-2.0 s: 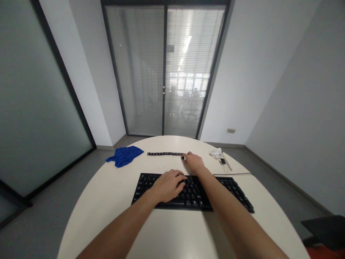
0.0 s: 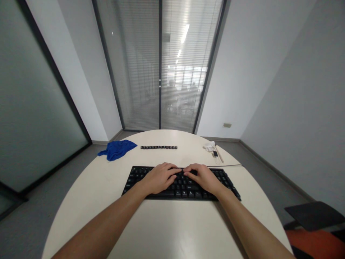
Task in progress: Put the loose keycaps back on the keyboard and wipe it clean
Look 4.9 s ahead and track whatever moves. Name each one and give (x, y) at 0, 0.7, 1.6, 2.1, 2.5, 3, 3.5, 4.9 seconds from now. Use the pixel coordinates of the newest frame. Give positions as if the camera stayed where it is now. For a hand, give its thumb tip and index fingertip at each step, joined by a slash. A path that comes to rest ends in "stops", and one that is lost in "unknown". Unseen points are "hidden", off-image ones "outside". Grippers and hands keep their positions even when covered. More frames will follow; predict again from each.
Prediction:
black keycap: (176, 147) (176, 147) (176, 147) (176, 147) (176, 148) (189, 160) (191, 168) (191, 168)
right hand: (185, 173)/(184, 173) (188, 175)/(185, 177) (189, 170)/(187, 172) (180, 156)/(179, 149) (177, 150)/(177, 147) (191, 160)/(190, 160) (193, 169)/(191, 170) (192, 168)/(190, 169)

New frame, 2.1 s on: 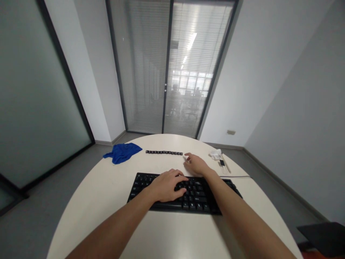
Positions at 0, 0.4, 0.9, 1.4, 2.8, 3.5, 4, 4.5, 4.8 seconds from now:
black keycap: (182, 154) (182, 154) (196, 168) (200, 178) stops
right hand: (185, 163)/(185, 155) (183, 156)/(182, 153) (197, 168)/(197, 168) (200, 178)/(198, 179) (200, 178)/(197, 178) (202, 179)/(198, 179) (202, 180)/(198, 181) stops

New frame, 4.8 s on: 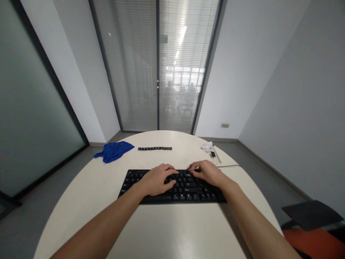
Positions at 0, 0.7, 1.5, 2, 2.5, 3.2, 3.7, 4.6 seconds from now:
black keycap: (139, 149) (139, 149) (135, 150) (134, 162) (132, 168) stops
left hand: (175, 182)/(180, 174) (150, 156)/(151, 152) (135, 151)/(136, 152) (134, 162)/(136, 160) (132, 166)/(135, 167) (133, 169)/(135, 168) (134, 169)/(134, 172) (137, 154)/(136, 149)

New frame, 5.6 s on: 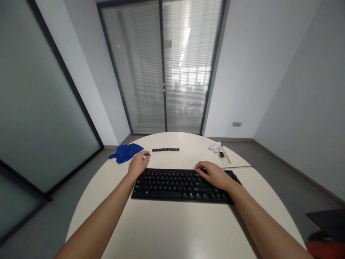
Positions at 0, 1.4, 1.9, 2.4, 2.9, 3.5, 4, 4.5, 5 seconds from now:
black keycap: (148, 155) (151, 169) (151, 169) (150, 169) (150, 169) (150, 169) hidden hidden hidden
black keycap: (154, 150) (154, 150) (154, 150) (154, 150) (154, 150) (154, 150) (152, 151) (153, 160) (154, 168)
left hand: (148, 156)/(149, 153) (150, 168)/(153, 168) (152, 166)/(152, 169) (152, 167)/(151, 169) (151, 167)/(150, 168) (150, 155)/(151, 149) (152, 153)/(153, 152) (154, 160)/(154, 158) (154, 168)/(156, 167)
right hand: (197, 170)/(197, 171) (196, 170)/(196, 171) (196, 170)/(196, 171) (196, 170)/(196, 171) (176, 204)/(168, 184) (177, 202)/(169, 184) stops

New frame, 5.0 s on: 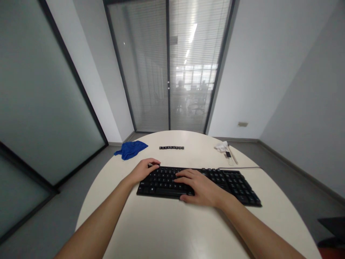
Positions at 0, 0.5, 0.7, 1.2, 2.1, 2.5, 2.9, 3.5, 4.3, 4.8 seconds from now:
black keycap: (183, 148) (183, 148) (183, 148) (183, 148) (183, 148) (183, 148) (183, 148) (183, 148) (198, 157) (199, 167)
left hand: (159, 166)/(161, 164) (160, 166)/(161, 167) (160, 165)/(162, 167) (160, 164)/(160, 166) (160, 164)/(161, 164) (173, 175)/(171, 165) (173, 174)/(172, 166) (173, 174)/(172, 166) (173, 174)/(174, 167) (177, 176)/(179, 175)
right hand: (182, 199)/(174, 182) (183, 199)/(174, 182) (182, 199)/(174, 182) (182, 199)/(174, 182) (182, 199)/(174, 182) (182, 195)/(175, 182) (189, 166)/(186, 163) (186, 151)/(184, 145) (199, 157)/(198, 156) (200, 168)/(197, 167)

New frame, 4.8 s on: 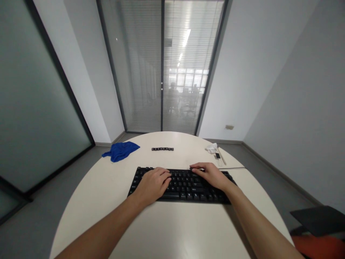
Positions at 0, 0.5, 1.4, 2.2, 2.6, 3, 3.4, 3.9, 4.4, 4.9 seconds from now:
black keycap: (172, 149) (172, 149) (172, 149) (172, 149) (172, 149) (172, 149) (173, 150) (181, 161) (187, 167) (187, 169)
left hand: (170, 178)/(171, 176) (170, 179)/(172, 178) (171, 184)/(174, 178) (173, 191)/(176, 178) (175, 200)/(177, 178) stops
right hand: (192, 170)/(189, 168) (192, 170)/(189, 169) (195, 171)/(193, 174) (198, 172)/(192, 173) (192, 165)/(189, 165) (179, 157)/(178, 149) (174, 153)/(174, 149) (184, 162)/(182, 162) (189, 168)/(187, 167) (188, 169)/(186, 169)

